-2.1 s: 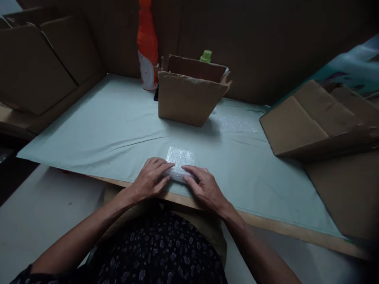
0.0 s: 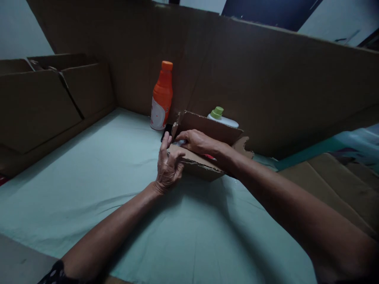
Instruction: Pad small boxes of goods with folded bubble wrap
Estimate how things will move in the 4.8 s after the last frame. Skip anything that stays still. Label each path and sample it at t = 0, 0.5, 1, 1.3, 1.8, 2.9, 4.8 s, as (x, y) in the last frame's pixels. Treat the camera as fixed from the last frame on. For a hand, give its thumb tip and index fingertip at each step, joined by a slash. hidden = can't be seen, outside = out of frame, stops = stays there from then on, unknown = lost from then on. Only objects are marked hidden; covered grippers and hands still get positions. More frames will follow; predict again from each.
cardboard box with red packet: (204, 151) (204, 151) (190, 222) (199, 231) outside outside outside
cardboard box with white carton: (34, 106) (34, 106) (34, 106) (34, 106) hidden hidden (16, 118)
bubble wrap piece: (181, 143) (169, 167) (151, 205) (153, 209) (309, 263) hidden hidden
left hand: (182, 159)/(186, 154) (175, 158)/(164, 139) (149, 236)/(139, 208) (149, 248)/(135, 216) outside/(286, 256) (218, 246)/(224, 233) outside/(8, 113)
right hand: (182, 146)/(173, 141) (236, 174)/(242, 161) (222, 259)/(218, 237) (227, 259)/(229, 229) outside outside (186, 164)/(184, 164)

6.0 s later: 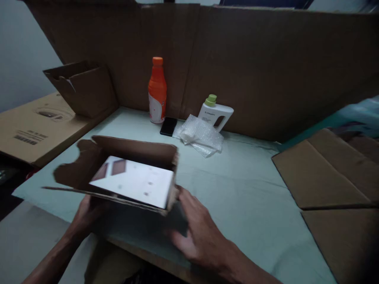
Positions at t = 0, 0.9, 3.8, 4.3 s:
cardboard box with white carton: (121, 185) (149, 169) (173, 164) (194, 140)
curled bubble wrap strip: (188, 136) (188, 136) (188, 136) (235, 221)
left hand: (114, 196)/(111, 189) (135, 185)/(129, 178) unknown
right hand: (167, 225)/(167, 183) (207, 153)/(205, 142) (194, 193)/(196, 172) (240, 211)/(238, 189)

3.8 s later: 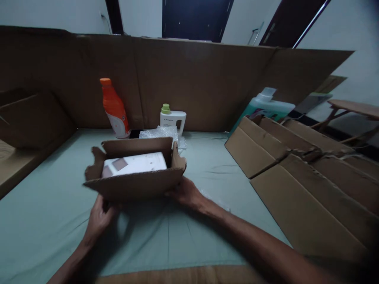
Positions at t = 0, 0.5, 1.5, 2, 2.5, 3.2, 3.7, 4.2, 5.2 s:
cardboard box with white carton: (136, 174) (153, 147) stops
curled bubble wrap strip: (214, 202) (207, 208) (138, 235) (140, 243) (138, 241) (141, 218) (143, 226) (142, 234) (159, 231)
right hand: (166, 194)/(164, 174) (205, 197)/(201, 179) (174, 204)/(169, 199) (154, 177)/(150, 177) (151, 215)/(140, 207) (154, 228)/(149, 208) (154, 244)/(145, 240) (158, 241)/(150, 237) (166, 228)/(166, 226)

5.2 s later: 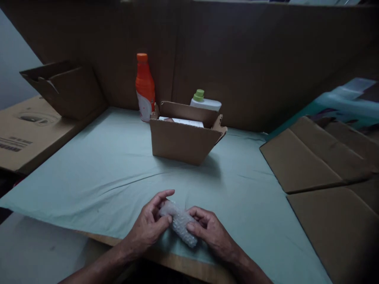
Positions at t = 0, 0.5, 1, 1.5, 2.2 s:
cardboard box with white carton: (185, 136) (189, 133) (188, 131) (182, 136) (168, 158)
curled bubble wrap strip: (179, 222) (237, 116) hidden hidden (203, 159)
left hand: (172, 214)/(172, 190) (171, 129)/(177, 127) (172, 130)/(179, 128) (157, 144)/(147, 129) (148, 174)/(141, 158)
right hand: (187, 221)/(184, 218) (242, 114)/(235, 113) (209, 130)/(208, 131) (212, 153)/(213, 138) (196, 188)/(198, 168)

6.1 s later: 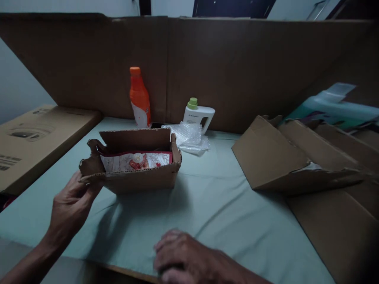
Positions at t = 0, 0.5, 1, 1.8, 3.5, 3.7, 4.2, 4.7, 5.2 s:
cardboard box with printed pouch: (136, 163) (134, 165) (134, 165) (134, 165) (134, 165) (134, 165) (175, 148) (179, 140) (179, 140)
long bubble wrap strip: (187, 134) (183, 134) (211, 160) (232, 186) (268, 217) (268, 217) (268, 217) (250, 217) (178, 266)
left hand: (102, 182)/(103, 175) (125, 200)/(109, 182) unknown
right hand: (164, 269)/(156, 269) (193, 128)/(196, 129) (232, 164)/(228, 166) (266, 175)/(257, 173) unknown

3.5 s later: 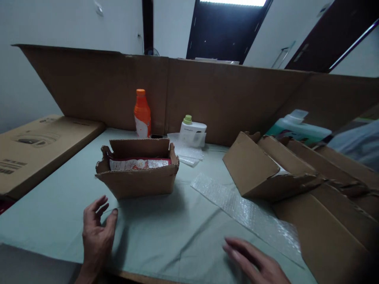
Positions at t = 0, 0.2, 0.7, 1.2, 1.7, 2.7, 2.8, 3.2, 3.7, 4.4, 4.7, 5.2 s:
cardboard box with printed pouch: (140, 170) (140, 170) (173, 156) (176, 149) stops
long bubble wrap strip: (246, 213) (246, 213) (246, 213) (235, 214) (176, 248) (165, 263) (167, 249) (171, 237) (165, 225) (165, 221) (159, 235) (186, 229)
left hand: (116, 207)/(106, 196) (121, 196)/(110, 181) (154, 175)/(149, 159) (164, 228)/(165, 215) (153, 210)/(157, 203) (156, 260)/(160, 222) (157, 243)/(159, 212) (158, 249)/(161, 221) (155, 236)/(158, 221) (156, 219)/(154, 204) (160, 237)/(157, 213) (170, 178)/(169, 158)

